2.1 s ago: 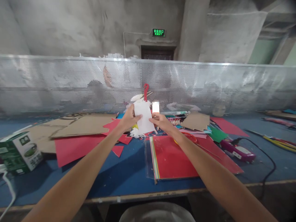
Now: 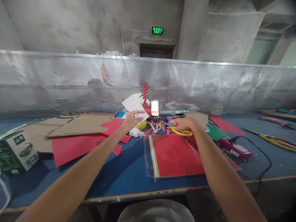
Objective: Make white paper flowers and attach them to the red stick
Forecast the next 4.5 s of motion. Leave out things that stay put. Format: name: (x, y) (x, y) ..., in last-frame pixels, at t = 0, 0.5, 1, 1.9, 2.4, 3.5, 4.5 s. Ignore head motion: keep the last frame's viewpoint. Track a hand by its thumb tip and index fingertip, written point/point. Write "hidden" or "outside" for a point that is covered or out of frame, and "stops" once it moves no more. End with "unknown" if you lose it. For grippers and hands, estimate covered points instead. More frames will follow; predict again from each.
white paper sheet: (135, 107) (135, 106) (129, 104) (130, 104) (131, 103) (132, 106) (133, 106)
yellow-handled scissors: (179, 129) hidden hidden (161, 123) stops
left hand: (144, 118)/(144, 113) (145, 118)/(146, 113) (141, 113)/(140, 107) (142, 114)/(142, 107) (142, 113)/(141, 106) (139, 111)/(139, 105) (141, 111)/(139, 104)

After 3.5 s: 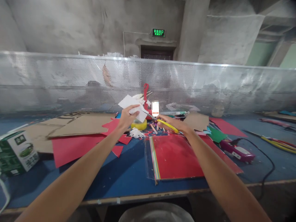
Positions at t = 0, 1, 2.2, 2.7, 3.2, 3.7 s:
white paper sheet: (133, 107) (134, 107) (141, 115) (142, 116) stops
left hand: (140, 112)/(140, 106) (142, 112)/(140, 104) (139, 114)/(140, 112) (141, 114)/(142, 110) stops

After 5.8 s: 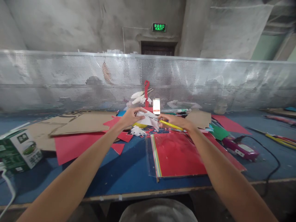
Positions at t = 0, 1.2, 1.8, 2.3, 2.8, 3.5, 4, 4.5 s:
white paper sheet: (145, 120) (141, 128) (138, 132) (121, 133) (109, 133) stops
yellow-handled scissors: (165, 123) (179, 128) (178, 138) stops
white paper strip: hidden (149, 117) (151, 127) (152, 123) (149, 124) (148, 119) (149, 119) (151, 120)
left hand: (145, 117)/(146, 113) (142, 117)/(146, 114) (142, 122)/(148, 120) unknown
right hand: (160, 127)/(158, 122) (174, 129)/(177, 128) (151, 124)/(149, 121) (151, 121)/(151, 122) (150, 121)/(151, 122) (152, 119)/(152, 118) stops

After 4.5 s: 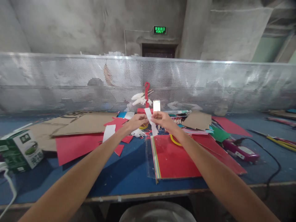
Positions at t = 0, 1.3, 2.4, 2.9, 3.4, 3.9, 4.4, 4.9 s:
white paper strip: (151, 121) (149, 122) (149, 124) (148, 126) (154, 128) (151, 126) stops

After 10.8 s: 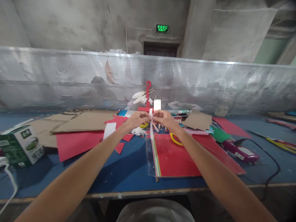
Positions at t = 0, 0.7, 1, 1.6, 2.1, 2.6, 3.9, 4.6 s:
white paper strip: (151, 124) (152, 125) (152, 125) (152, 125) (152, 125) (148, 126) (159, 114) (177, 109)
left hand: (152, 119)/(152, 121) (152, 120)/(150, 121) (152, 120)/(151, 121) (151, 120)/(150, 121) (152, 120)/(149, 121) (149, 120)/(148, 120) (136, 114)/(137, 114) (141, 113)/(139, 114)
right hand: (152, 118)/(153, 117) (151, 118)/(152, 118) (152, 119)/(152, 118) (151, 118)/(152, 117) (152, 119)/(153, 117) (150, 121)/(151, 118) (167, 112)/(166, 111) (176, 103)/(177, 103)

